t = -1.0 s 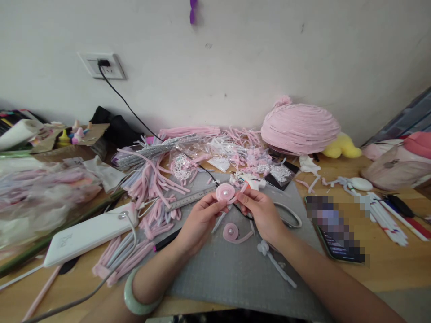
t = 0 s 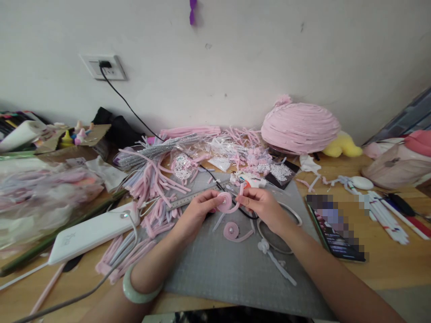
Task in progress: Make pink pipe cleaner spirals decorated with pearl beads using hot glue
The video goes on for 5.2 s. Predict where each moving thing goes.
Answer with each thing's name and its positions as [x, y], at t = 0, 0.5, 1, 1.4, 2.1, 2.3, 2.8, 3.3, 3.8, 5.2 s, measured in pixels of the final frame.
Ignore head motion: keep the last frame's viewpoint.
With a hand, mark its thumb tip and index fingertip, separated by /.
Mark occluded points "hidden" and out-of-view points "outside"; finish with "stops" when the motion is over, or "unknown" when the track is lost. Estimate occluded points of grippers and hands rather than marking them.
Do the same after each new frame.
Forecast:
pink pipe cleaner spiral with pearl: [225, 202] [221, 199] [211, 188] [202, 183] [203, 185] [203, 185] [199, 182] [194, 181] [202, 185] [222, 197]
white hot glue gun: [249, 181] [249, 181] [251, 181] [256, 175] [250, 183] [250, 183] [248, 184] [252, 178] stops
left hand: [225, 196]/[225, 201] [223, 195]/[222, 199] [211, 186]/[210, 187] [203, 181]/[203, 183] [203, 183]/[204, 184] [203, 183]/[203, 184] [202, 181]/[199, 183] [193, 178]/[192, 179] [203, 183]/[201, 184] [222, 196]/[223, 197]
right hand: [235, 196]/[238, 204] [248, 182]/[247, 186] [250, 189]/[260, 202] [246, 193]/[254, 195] [246, 198]/[247, 203] [247, 200]/[248, 205] [247, 202]/[248, 205] [241, 193]/[247, 200] [253, 184]/[259, 196] [235, 201]/[235, 202]

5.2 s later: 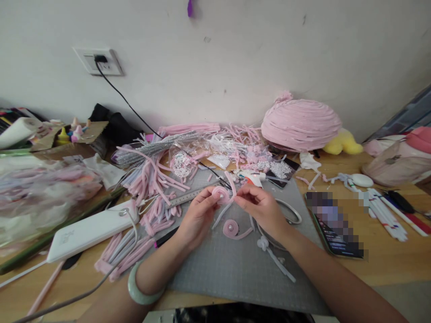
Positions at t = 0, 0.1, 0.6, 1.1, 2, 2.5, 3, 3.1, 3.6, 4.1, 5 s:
left hand: [221, 193]/[222, 195] [222, 192]/[222, 195] [223, 195]/[223, 197] [225, 196]/[225, 199] [224, 195]/[224, 199] [222, 194]/[223, 197] [224, 195]/[224, 200] [224, 196]/[224, 200] [224, 195]/[224, 199] [227, 197]/[227, 201] [229, 200]/[226, 200]

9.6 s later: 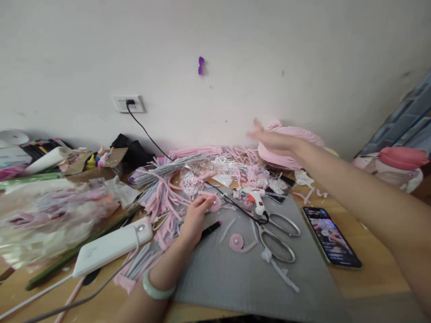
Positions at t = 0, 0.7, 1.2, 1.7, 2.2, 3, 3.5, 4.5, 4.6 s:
pink pipe cleaner spiral with pearl: [213, 203] [217, 205] [221, 206] [225, 205] [226, 206] [231, 205] [231, 204] [232, 200] [232, 201]
left hand: [215, 198]/[216, 203] [214, 199]/[215, 200] [219, 201]/[220, 203] [221, 203]/[223, 203] [210, 195]/[212, 191] [226, 209]/[226, 209] [227, 206]/[226, 212] stops
right hand: [240, 149]/[240, 145] [220, 210]/[220, 211] [222, 207]/[222, 213] [227, 203]/[227, 210] [230, 202]/[229, 208] [235, 200]/[233, 205] stops

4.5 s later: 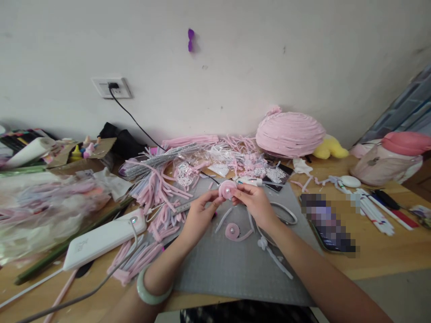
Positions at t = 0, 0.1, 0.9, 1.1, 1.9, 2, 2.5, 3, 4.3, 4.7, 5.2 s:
right hand: [230, 190]/[230, 194] [230, 190]/[229, 195] [227, 195]/[227, 197] [231, 191]/[227, 196] [229, 192]/[227, 196] [229, 192]/[227, 196] [228, 192]/[227, 197] [227, 193]/[225, 198] [226, 194]/[224, 197] [223, 198]/[223, 202] [224, 198]/[225, 205]

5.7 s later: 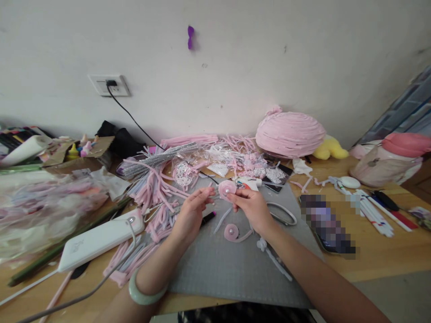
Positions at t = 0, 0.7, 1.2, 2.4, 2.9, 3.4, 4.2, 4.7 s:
pink pipe cleaner spiral with pearl: [227, 189] [221, 197] [217, 198] [220, 201] [221, 205] [221, 205] [199, 213] [202, 208]
left hand: [211, 190]/[214, 190] [210, 187]/[208, 182] [221, 196]/[216, 189] [224, 197]/[218, 192] [227, 202]/[220, 195] [224, 199]/[218, 193] [198, 233]/[194, 212] [176, 221]/[175, 204]
right hand: [227, 195]/[229, 203] [221, 201]/[225, 207] [220, 204]/[220, 206] [229, 193]/[227, 190] [225, 199]/[226, 196] [226, 199]/[227, 198] [202, 209]/[202, 208] [206, 203]/[205, 202]

